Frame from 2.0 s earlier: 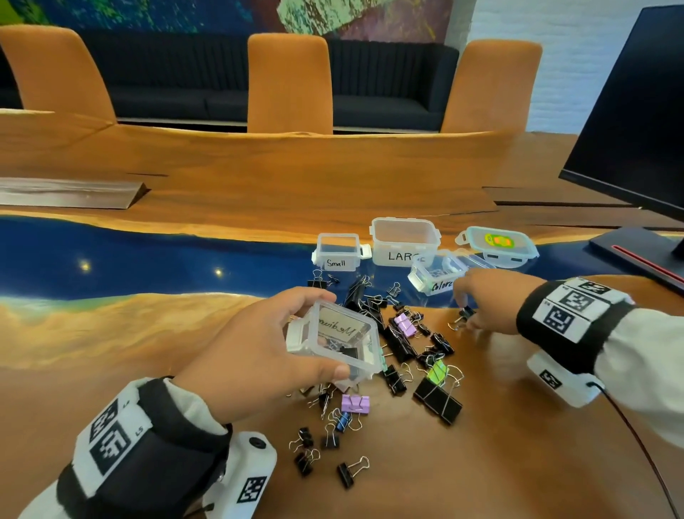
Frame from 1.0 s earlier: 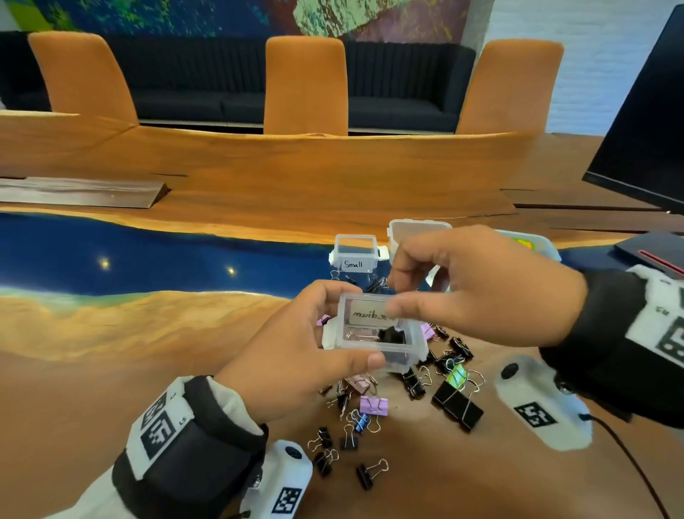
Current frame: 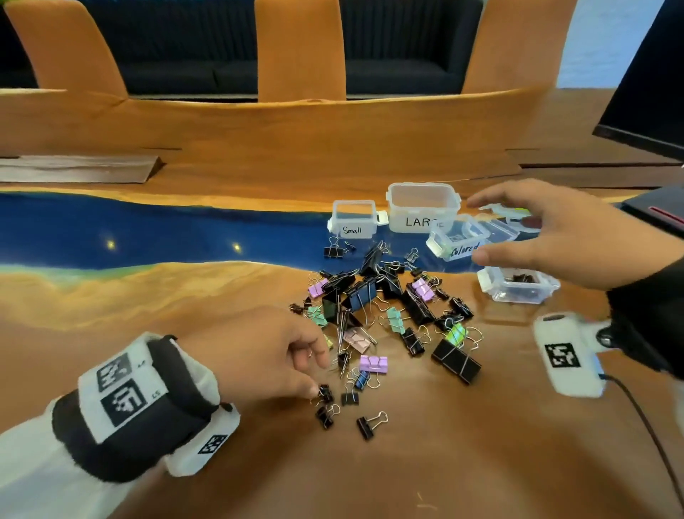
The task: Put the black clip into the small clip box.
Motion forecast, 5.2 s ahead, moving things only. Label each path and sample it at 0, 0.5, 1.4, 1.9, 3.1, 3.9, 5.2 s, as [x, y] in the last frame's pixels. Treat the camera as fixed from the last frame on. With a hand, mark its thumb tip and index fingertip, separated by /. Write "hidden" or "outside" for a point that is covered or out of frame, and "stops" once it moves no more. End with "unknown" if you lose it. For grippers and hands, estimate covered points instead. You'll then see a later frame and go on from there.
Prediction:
clear plastic box labelled Small: [354, 219] [354, 219] [354, 219] [354, 219] [354, 219] [347, 206] [358, 221]
small black binder clip: [325, 394] [339, 358] [363, 293] [357, 289] [288, 245] [282, 243] hidden
left hand: [323, 388]/[330, 366] [336, 356]/[324, 360] [355, 291]/[356, 273] [370, 308]/[369, 296] [283, 238]/[288, 238] [276, 235]/[283, 236] [274, 239]/[286, 238]
right hand: [470, 256]/[461, 203] [363, 305]/[364, 284] [369, 303]/[367, 287] [353, 304]/[365, 288] [356, 230]/[354, 192] [359, 224]/[351, 188] [345, 223]/[355, 181]

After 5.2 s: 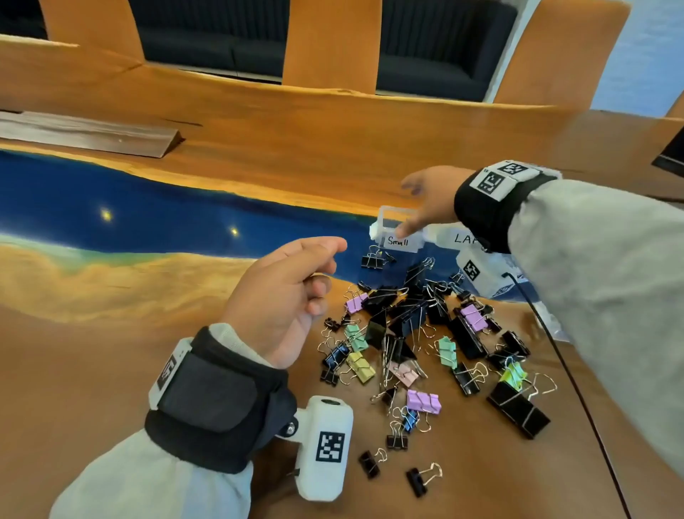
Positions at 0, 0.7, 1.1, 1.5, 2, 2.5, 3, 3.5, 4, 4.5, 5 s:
clear plastic box labelled Small: [399, 230] [399, 230] [399, 230] [399, 230] [399, 230] [399, 230] [399, 230] [401, 227] [397, 279] [404, 211] [399, 234]
small black binder clip: [370, 463] [370, 463] [382, 462] [433, 305] [440, 299] [434, 300] [395, 289] [355, 278] [410, 256] hidden hidden
left hand: [327, 246]/[339, 247] [394, 479]/[404, 452] [399, 463]/[392, 451] [443, 307]/[434, 304] [442, 301]/[438, 301] [437, 293]/[435, 294] [364, 271]/[359, 272] [337, 270]/[332, 272] [410, 236]/[399, 236] [356, 235]/[366, 233] [378, 338]/[375, 326]
right hand: [391, 232]/[402, 185] [501, 269]/[479, 243] [486, 282]/[461, 256] [453, 321]/[449, 305] [462, 301]/[447, 280] [443, 304]/[452, 311] [424, 229]/[418, 196] [408, 250]/[406, 207] [403, 321]/[395, 246] [409, 229]/[408, 187] [401, 234]/[404, 190]

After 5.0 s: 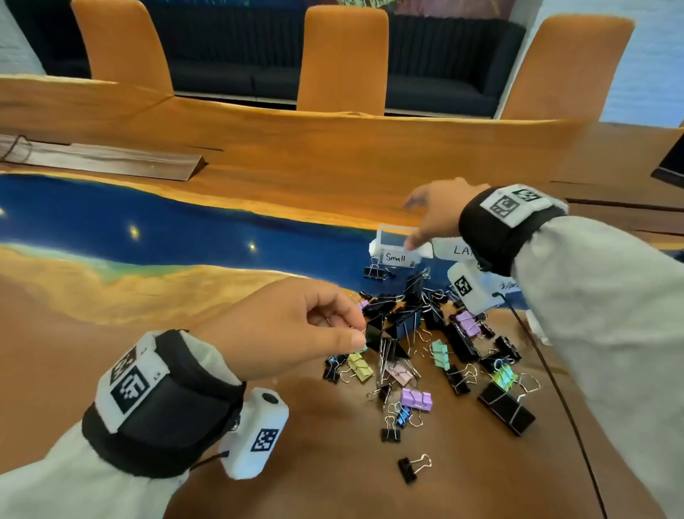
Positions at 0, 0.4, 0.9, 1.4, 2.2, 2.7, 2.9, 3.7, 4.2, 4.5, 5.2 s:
clear plastic box labelled Small: [398, 246] [398, 246] [398, 246] [398, 246] [398, 246] [398, 246] [398, 246] [398, 246] [399, 237] [388, 287] [400, 242]
small black binder clip: [384, 393] [384, 393] [384, 393] [399, 362] [422, 315] [419, 312] [412, 310] [330, 263] [351, 238] hidden hidden
left hand: [368, 335]/[366, 325] [389, 398]/[377, 379] [378, 368]/[372, 378] [432, 339]/[420, 345] [452, 342]/[429, 317] [429, 320]/[426, 316] [413, 303]/[420, 320] [322, 263]/[330, 280] [348, 242]/[352, 246] [401, 258]/[387, 259] [336, 276]/[333, 284]
right hand: [398, 246]/[402, 206] [439, 256]/[438, 219] [458, 337]/[442, 287] [436, 340]/[436, 318] [443, 314]/[443, 303] [433, 337]/[432, 305] [426, 331]/[431, 324] [406, 260]/[406, 220] [394, 268]/[395, 210] [382, 313]/[383, 264] [406, 256]/[408, 226]

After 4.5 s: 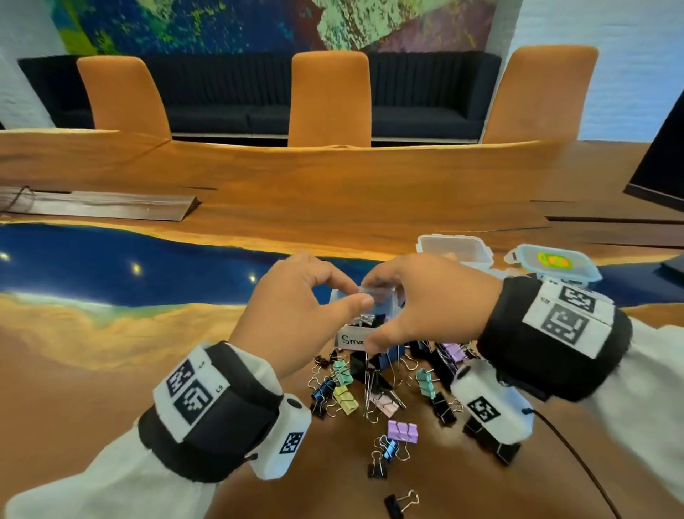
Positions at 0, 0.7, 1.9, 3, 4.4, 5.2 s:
clear plastic box labelled Small: [363, 319] [383, 270] [387, 270] [387, 270] [387, 270] [354, 295]
small black binder clip: [317, 410] [317, 410] [369, 352] [395, 325] [320, 315] [352, 282]
left hand: [371, 291]/[359, 293] [312, 311]/[311, 319] [359, 355]/[359, 354] [384, 325]/[382, 326] [300, 316]/[300, 319] [341, 271]/[327, 274]
right hand: [357, 345]/[361, 295] [389, 283]/[391, 254] [391, 356]/[383, 326] [390, 334]/[410, 330] [396, 279]/[385, 237] [366, 314]/[349, 262]

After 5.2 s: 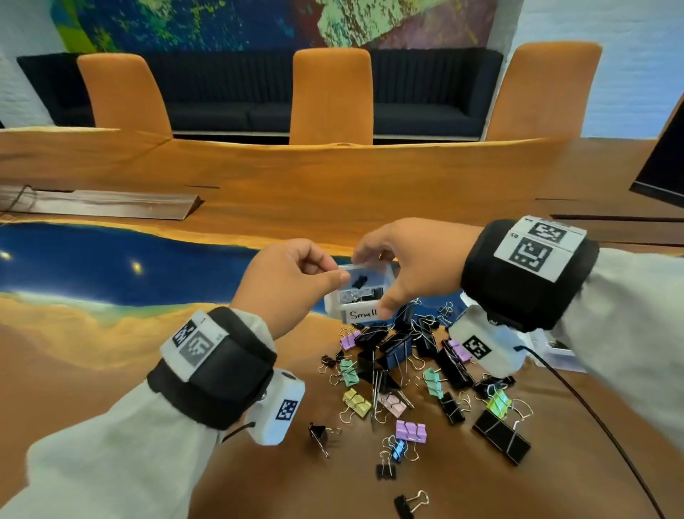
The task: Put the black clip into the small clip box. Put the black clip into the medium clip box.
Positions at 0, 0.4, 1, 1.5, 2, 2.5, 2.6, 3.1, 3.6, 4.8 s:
clear plastic box labelled medium: [556, 351] [556, 351] [556, 351] [556, 351] [556, 351] [556, 351] [556, 351] [556, 351] hidden [457, 377]
clear plastic box labelled Small: [361, 294] [385, 261] [387, 267] stops
medium black binder clip: [318, 433] [318, 433] [321, 433] [369, 401] [425, 364] [425, 337] [425, 333] [424, 353] [405, 325] [406, 325]
left hand: [349, 271]/[335, 274] [325, 306]/[311, 309] [328, 433]/[342, 405] [361, 396]/[360, 382] [415, 366]/[430, 350] [406, 331]/[419, 325] [405, 330]/[418, 322] [414, 362]/[434, 343] [398, 342]/[394, 323] [398, 340]/[399, 320]
right hand: [374, 314]/[356, 262] [393, 272]/[382, 237] [384, 261]/[384, 222] [442, 309]/[436, 272] [433, 358]/[440, 363] [429, 386]/[435, 382] [439, 379]/[439, 353] [431, 375]/[417, 342] [483, 348]/[472, 321] [466, 438]/[453, 376]

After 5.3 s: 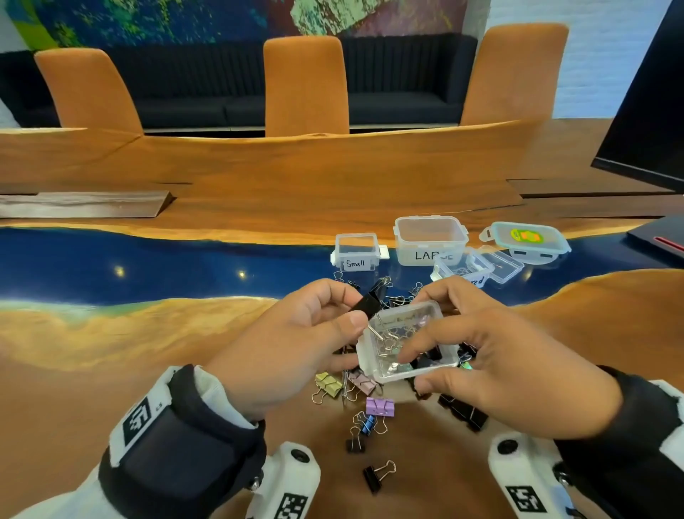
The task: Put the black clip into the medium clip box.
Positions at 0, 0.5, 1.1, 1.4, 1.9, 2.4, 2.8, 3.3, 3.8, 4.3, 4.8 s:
clear plastic box labelled medium: [406, 342] [395, 358] [388, 362] [388, 358] [383, 351] [379, 347] [380, 344] [383, 344] [380, 342] [412, 322] [543, 277]
medium black binder clip: [367, 306] [377, 328] [371, 319] [366, 315] [356, 307] [354, 303] [350, 295] [350, 295] [355, 300] [393, 324] hidden
left hand: [362, 318]/[366, 310] [370, 338]/[373, 330] [370, 328]/[369, 324] [367, 325]/[362, 319] [356, 314]/[354, 312] [352, 310]/[352, 306] [352, 306]/[350, 303] [352, 307]/[351, 301] [360, 310]/[351, 306] [377, 310]/[352, 313] [363, 324]/[351, 325]
right hand: [414, 396]/[398, 371] [415, 417]/[413, 361] [391, 376]/[389, 365] [399, 368]/[413, 360] [399, 332]/[392, 333] [388, 341]/[373, 345] [388, 398]/[367, 349] [393, 386]/[357, 345] [393, 394]/[391, 345] [418, 363]/[408, 288] [559, 302]/[540, 258]

